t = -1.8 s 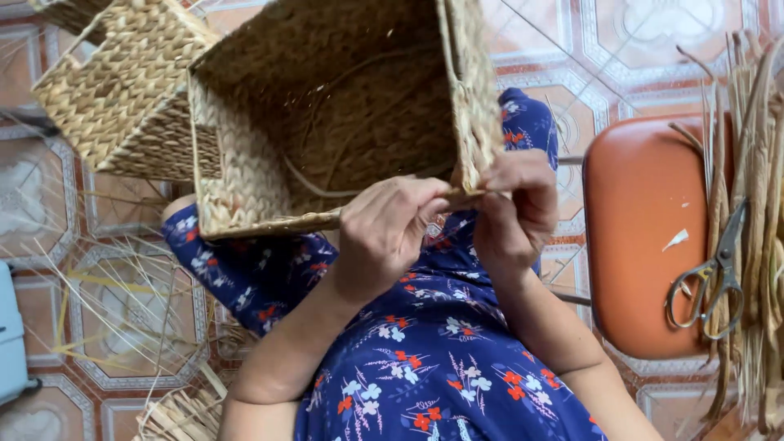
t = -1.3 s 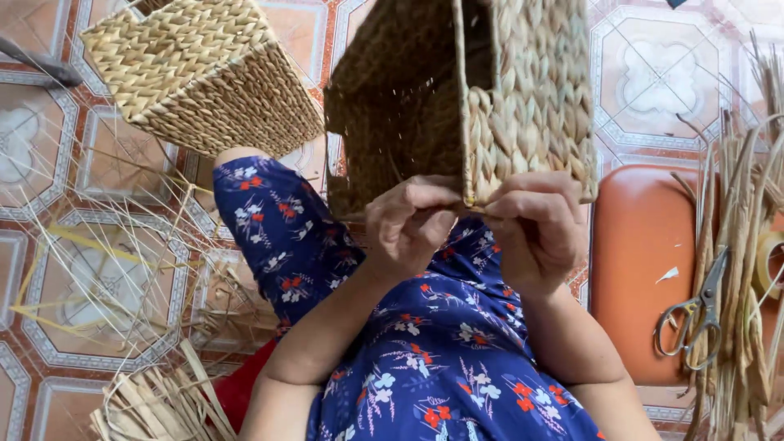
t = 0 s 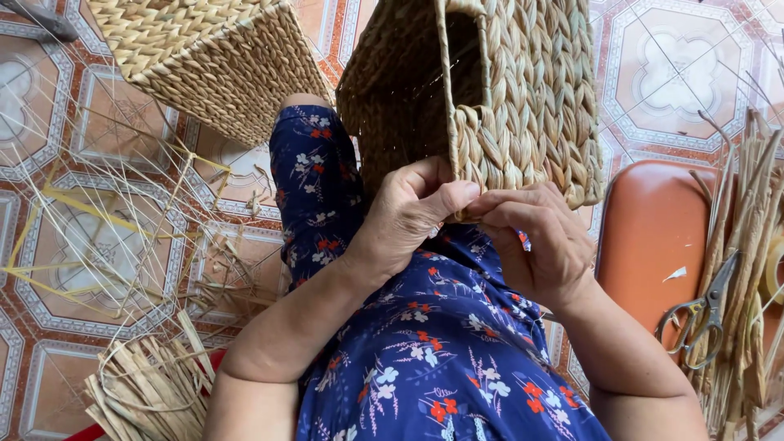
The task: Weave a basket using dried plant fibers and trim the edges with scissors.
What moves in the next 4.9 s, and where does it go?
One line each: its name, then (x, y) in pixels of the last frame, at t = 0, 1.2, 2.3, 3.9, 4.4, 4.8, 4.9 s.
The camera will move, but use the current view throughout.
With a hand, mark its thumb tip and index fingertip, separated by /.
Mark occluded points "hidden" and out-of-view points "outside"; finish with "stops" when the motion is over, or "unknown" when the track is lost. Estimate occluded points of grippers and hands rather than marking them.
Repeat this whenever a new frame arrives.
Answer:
rectangular woven basket: (469, 104) (469, 104) (472, 102) (463, 96) (467, 89) stops
left hand: (470, 185)/(474, 187) (449, 201)/(459, 193) (448, 198)/(456, 188) (428, 203)/(428, 180) (424, 197)/(425, 175) (425, 199)/(424, 172) (425, 198)/(421, 170)
right hand: (484, 215)/(494, 212) (480, 199)/(491, 191) (485, 209)/(478, 190) (619, 400)/(601, 365) unknown

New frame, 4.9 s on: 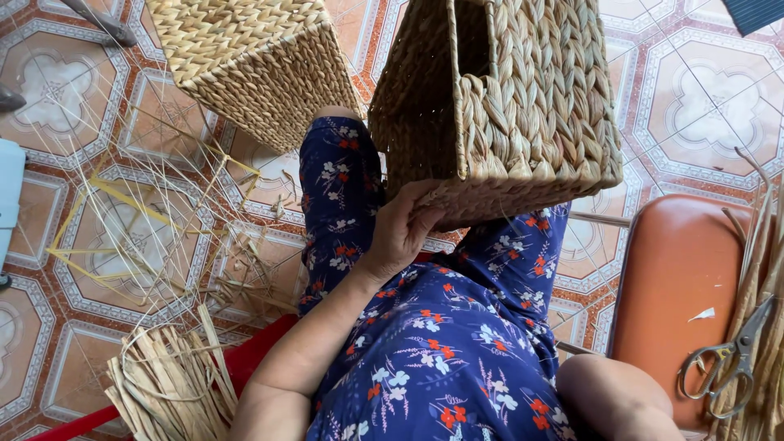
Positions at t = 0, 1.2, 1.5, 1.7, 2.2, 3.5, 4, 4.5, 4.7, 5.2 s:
rectangular woven basket: (495, 108) (402, 162) (400, 173) (402, 171) (400, 168) (409, 170) (412, 167) (406, 179) (413, 180) (441, 190)
left hand: (442, 211)/(440, 184) (511, 166)/(518, 154) (497, 170)/(500, 152) (497, 180)/(486, 160) (502, 189)/(495, 163) (435, 183)/(436, 155) (482, 175)/(463, 160) (480, 140)/(451, 153) (402, 103)/(383, 124) (401, 154)/(388, 144)
right hand: outside/(736, 426) (538, 232)/(550, 213) (568, 194)/(603, 164) (535, 180)/(547, 145) (532, 178)/(528, 162) (528, 201)/(539, 154) (516, 174)/(537, 137) (503, 190)/(529, 142) (504, 179)/(534, 143) (442, 163)/(456, 130)

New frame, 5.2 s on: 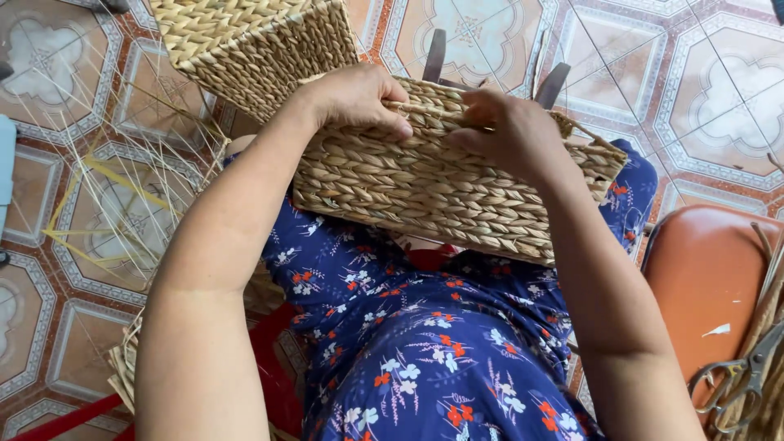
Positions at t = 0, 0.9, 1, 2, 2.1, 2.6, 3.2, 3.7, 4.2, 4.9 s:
rectangular woven basket: (451, 172) (434, 161) (429, 161) (445, 148) (443, 147) (444, 143) (455, 132) stops
metal scissors: (745, 370) (745, 370) (745, 370) (745, 370) (745, 370) (745, 370) (750, 351) (738, 352) (769, 374) (597, 211)
left hand: (410, 134)/(396, 123) (396, 141)/(396, 120) (400, 149)/(389, 116) (340, 41)/(313, 77) (338, 36)/(311, 75) (324, 25)/(322, 46) (341, 42)/(339, 26) (542, 171)/(559, 151) (558, 143)/(545, 140) (579, 146)/(565, 141)
right hand: (453, 143)/(469, 107) (486, 143)/(518, 132) (469, 156)/(496, 129) (651, 86)/(631, 85) (675, 114)/(655, 110) (596, 201)/(602, 181) (707, 374)/(727, 370) (709, 378)/(743, 379) (726, 418)/(723, 404) (567, 252)/(593, 217)

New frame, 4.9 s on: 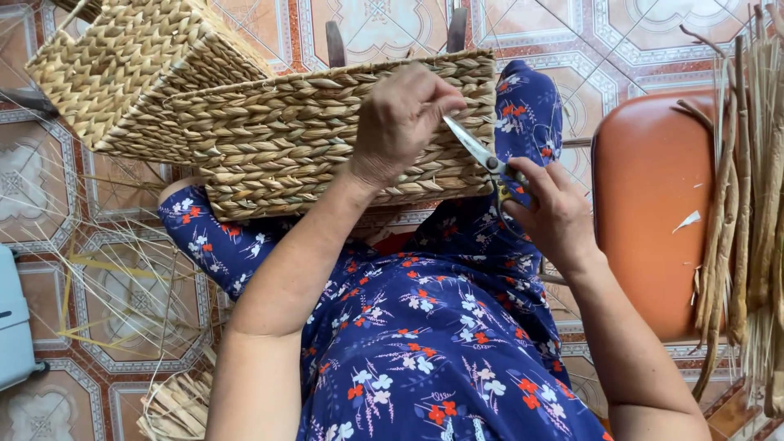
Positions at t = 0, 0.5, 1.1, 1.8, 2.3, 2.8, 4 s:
rectangular woven basket: (337, 135) (329, 138) (380, 174) (365, 190) (344, 177) (394, 110) (334, 61)
metal scissors: (494, 167) (508, 191) (558, 139) (494, 266) (578, 201) (575, 122) (616, 94)
few loose dried fiber strips: hidden hidden hidden (327, 154) (327, 154) (327, 154) (340, 29)
left hand: (461, 102)/(447, 102) (423, 71)/(414, 77) (165, 109)/(216, 137) (307, 291)/(319, 258) (397, 258)/(373, 250) (418, 241)/(412, 230) (392, 207)/(379, 203)
right hand: (508, 205)/(515, 164) (494, 219)/(507, 181) (549, 168)/(546, 150) (496, 272)/(496, 237) (582, 210)/(593, 187) (587, 146)/(602, 120) (366, 42)/(403, 8)

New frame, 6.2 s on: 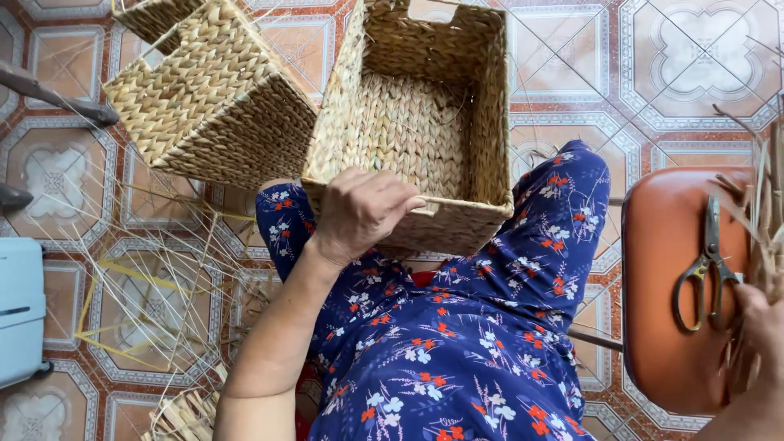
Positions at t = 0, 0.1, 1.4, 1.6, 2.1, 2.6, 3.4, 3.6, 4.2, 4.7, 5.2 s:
rectangular woven basket: (410, 125) (410, 126) (400, 124) (405, 124) (411, 135) (395, 128) outside outside (574, 25) (602, 49) outside
few loose dried fiber strips: hidden (744, 253) (733, 212) stops
left hand: (423, 200)/(411, 201) (421, 203)/(409, 201) (425, 240)/(417, 239) (386, 166)/(382, 164) (341, 66)/(340, 63) (265, 108)/(273, 103) (333, 176)/(338, 172) (344, 173)/(349, 170) (349, 177)/(353, 175) (367, 189)/(368, 186) (325, 149)/(341, 134)

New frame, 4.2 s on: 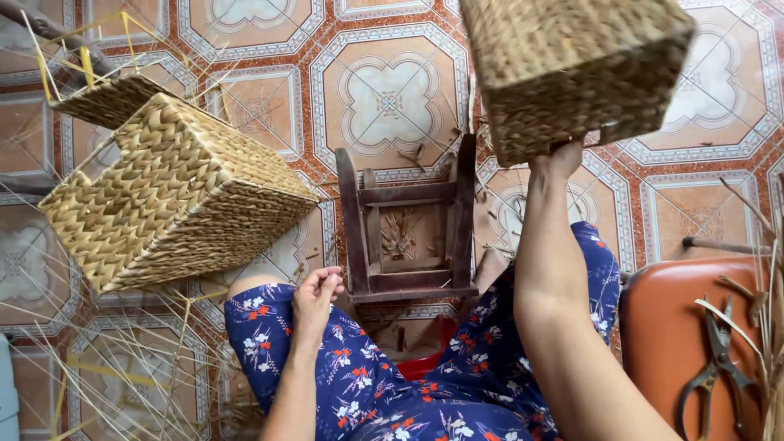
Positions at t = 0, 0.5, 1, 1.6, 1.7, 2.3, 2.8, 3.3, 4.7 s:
rectangular woven basket: (573, 71) (607, 95) (453, 145) (297, 357) (300, 372) (285, 373) (289, 377) (343, 314) (441, 232)
left hand: (333, 276)/(337, 269) (353, 282)/(355, 275) (293, 308)/(312, 272) (241, 364)/(292, 325) (246, 367)/(294, 328) (286, 433)/(320, 399) (284, 376)/(317, 349) (292, 281)/(323, 259) (185, 402)/(191, 410)
right hand: (583, 120)/(568, 108) (600, 133)/(588, 117) (554, 133)/(529, 130) outside outside outside outside outside (532, 330)/(532, 304)

